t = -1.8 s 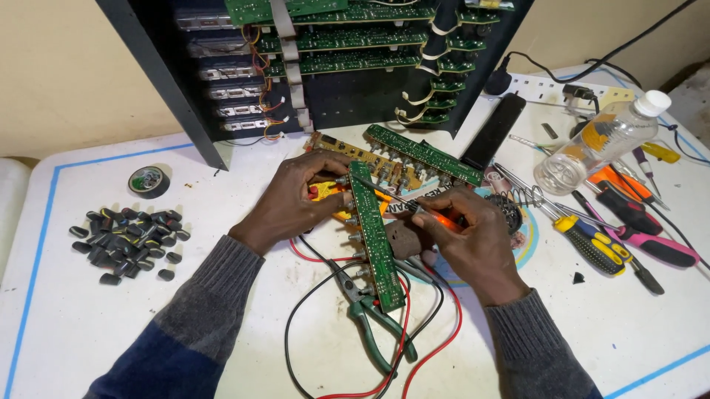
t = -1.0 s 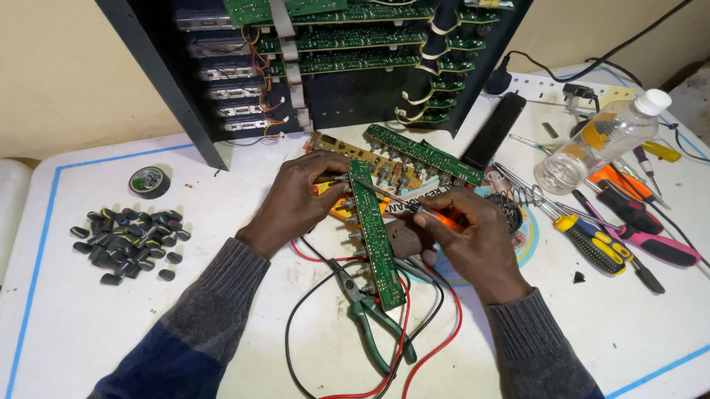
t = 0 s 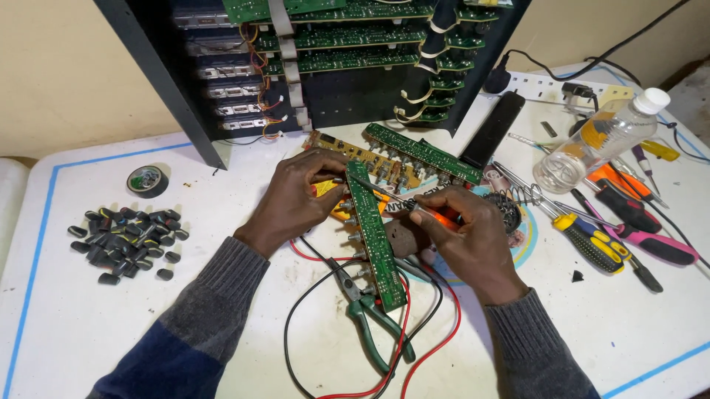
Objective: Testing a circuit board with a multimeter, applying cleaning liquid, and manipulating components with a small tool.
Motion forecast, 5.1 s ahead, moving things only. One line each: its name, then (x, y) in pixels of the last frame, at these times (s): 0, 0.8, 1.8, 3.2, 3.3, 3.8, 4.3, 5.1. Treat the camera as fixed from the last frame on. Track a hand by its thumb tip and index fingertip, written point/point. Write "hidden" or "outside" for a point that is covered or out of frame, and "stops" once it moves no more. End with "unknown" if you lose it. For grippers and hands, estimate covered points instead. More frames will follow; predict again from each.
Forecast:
orange-handled soldering iron: (433, 214) (454, 207) (464, 217) (463, 220) (463, 219) (461, 220) (465, 216) (461, 222)
small metal potentiometer: (338, 180) (331, 157) (370, 156) (372, 154) (372, 154) (374, 157) stops
left hand: (341, 191)/(344, 177) (336, 163)/(330, 144) (368, 165)/(369, 150) (370, 161)/(371, 149) (371, 162)/(372, 151) (374, 167)/(375, 156) stops
right hand: (413, 213)/(419, 202) (438, 200)/(446, 183) (443, 208)/(460, 192) (442, 211)/(456, 192) (441, 209)/(456, 194) (440, 210)/(452, 196) (447, 203)/(458, 194) (439, 209)/(450, 198)

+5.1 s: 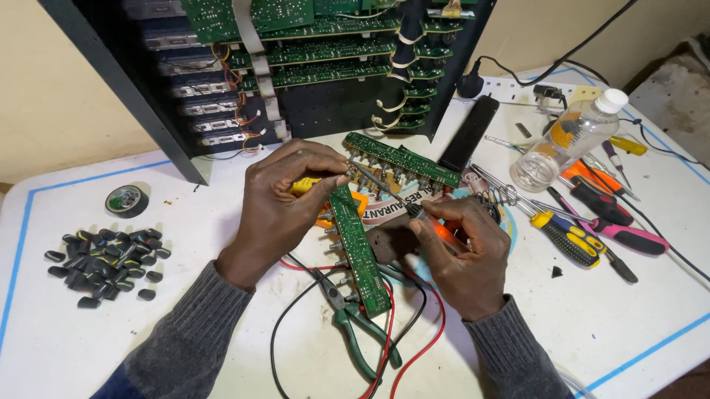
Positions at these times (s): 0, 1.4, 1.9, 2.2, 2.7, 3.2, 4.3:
left hand: (348, 175)/(348, 168) (350, 182)/(352, 172) (343, 174)/(336, 153) (346, 175)/(338, 160) (346, 176)/(339, 166) (342, 172)/(336, 150) (338, 162)/(337, 160)
right hand: (414, 215)/(424, 203) (427, 207)/(440, 198) (426, 212)/(438, 198) (415, 216)/(427, 200) (414, 216)/(427, 201) (428, 207)/(444, 196) (415, 214)/(425, 201)

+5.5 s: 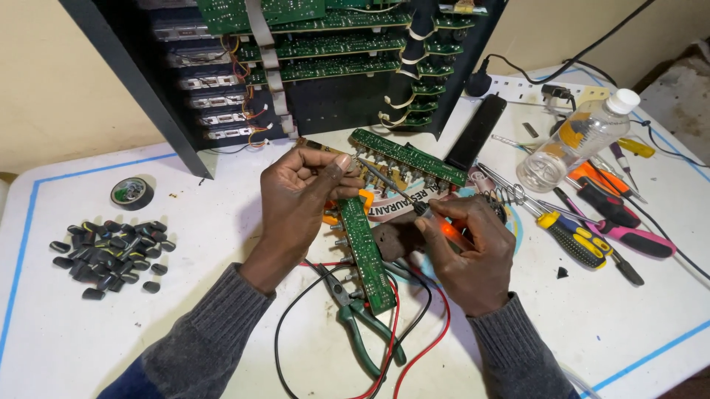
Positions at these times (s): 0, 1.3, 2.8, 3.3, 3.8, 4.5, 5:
orange-handled soldering iron: (442, 224) (441, 224) (594, 207) (579, 212) stops
small metal potentiometer: (352, 162) (348, 160) (357, 162) (363, 165) (366, 179) (323, 165) (325, 165)
green-handled needle-nose pliers: (348, 307) (348, 307) (348, 307) (348, 307) (348, 307) (347, 313) (421, 267)
left hand: (347, 159)/(345, 160) (342, 157)/(341, 160) (357, 171)/(357, 149) (361, 172)/(363, 157) (360, 180)/(370, 175) (335, 176)/(324, 153) (337, 178)/(330, 154)
right hand: (423, 213)/(433, 201) (422, 215)/(430, 203) (628, 236)/(573, 206) (503, 291)/(491, 282) (529, 279)/(547, 243) (348, 341)/(369, 328) (399, 302)/(389, 283)

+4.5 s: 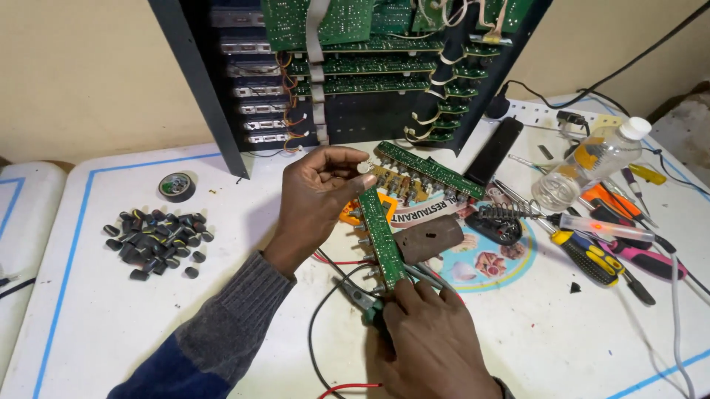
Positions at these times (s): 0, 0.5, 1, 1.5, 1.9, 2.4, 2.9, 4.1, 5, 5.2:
small metal potentiometer: (364, 167) (367, 167) (378, 173) (385, 172) (390, 178) (389, 184) (391, 186) (392, 179) stops
green-handled needle-nose pliers: (373, 308) (446, 268) (474, 184) (433, 214) (427, 219) (425, 220) (428, 222) stops
left hand: (374, 178)/(365, 158) (377, 180)/(372, 158) (377, 179)/(384, 163) (387, 181)/(383, 159) (388, 184)/(383, 174) (396, 189)/(392, 176) (398, 190)/(393, 176) (399, 190)/(395, 170) stops
right hand: (373, 335)/(393, 324) (426, 298)/(414, 282) (464, 187)/(432, 182) (420, 220)/(432, 231) (414, 226)/(425, 242) (414, 227)/(422, 240) (414, 222)/(428, 244) (416, 217)/(421, 231) (416, 221)/(430, 239) (414, 220)/(430, 241)

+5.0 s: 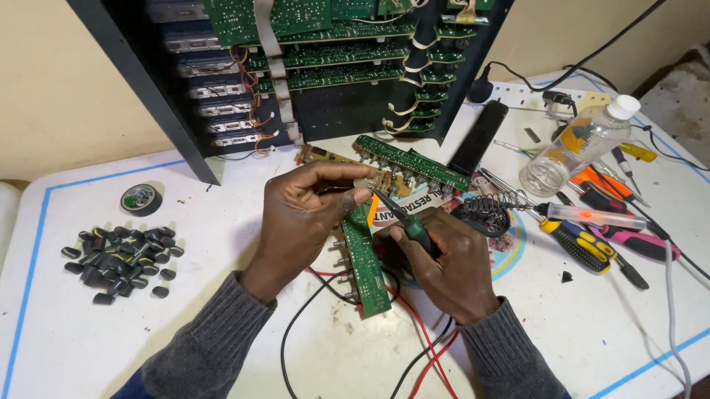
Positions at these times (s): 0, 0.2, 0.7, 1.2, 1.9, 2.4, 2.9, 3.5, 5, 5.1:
green-handled needle-nose pliers: (410, 225) (411, 225) (412, 225) (411, 224) (417, 228) (410, 229) (409, 228) (408, 228) (422, 217) (426, 220)
left hand: (370, 193)/(368, 168) (371, 193)/(367, 170) (373, 192)/(369, 171) (370, 195)/(370, 173) (359, 187)/(372, 175) (355, 189)/(372, 177) (357, 188)/(371, 176) (359, 188)/(372, 177) (361, 184)/(363, 164) (363, 180)/(366, 163)
right hand: (392, 224)/(409, 242) (389, 224)/(409, 244) (395, 224)/(411, 242) (397, 228)/(415, 244) (407, 236)/(427, 253) (399, 235)/(420, 255) (389, 223)/(410, 249) (387, 226)/(413, 252) (408, 217)/(417, 234) (411, 213)/(419, 233)

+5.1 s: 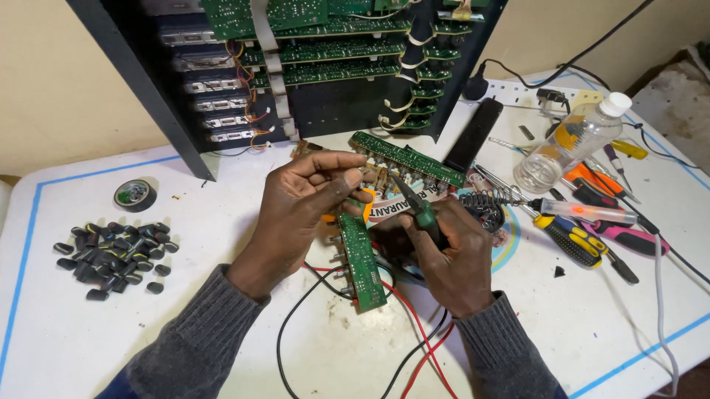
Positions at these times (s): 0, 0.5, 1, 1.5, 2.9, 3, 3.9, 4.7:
small metal potentiometer: (367, 174) (380, 177) (376, 180) stops
left hand: (359, 175)/(362, 158) (371, 182)/(369, 170) (377, 186)/(375, 169) (375, 187)/(372, 167) (378, 194)/(380, 174) (377, 194)/(379, 174) (384, 195)/(377, 172) (367, 179)/(383, 170)
right hand: (406, 208)/(415, 227) (414, 210)/(421, 230) (410, 216)/(424, 233) (407, 219)/(424, 237) (436, 235)/(446, 256) (433, 235)/(440, 254) (420, 216)/(420, 216) (419, 218)/(422, 224)

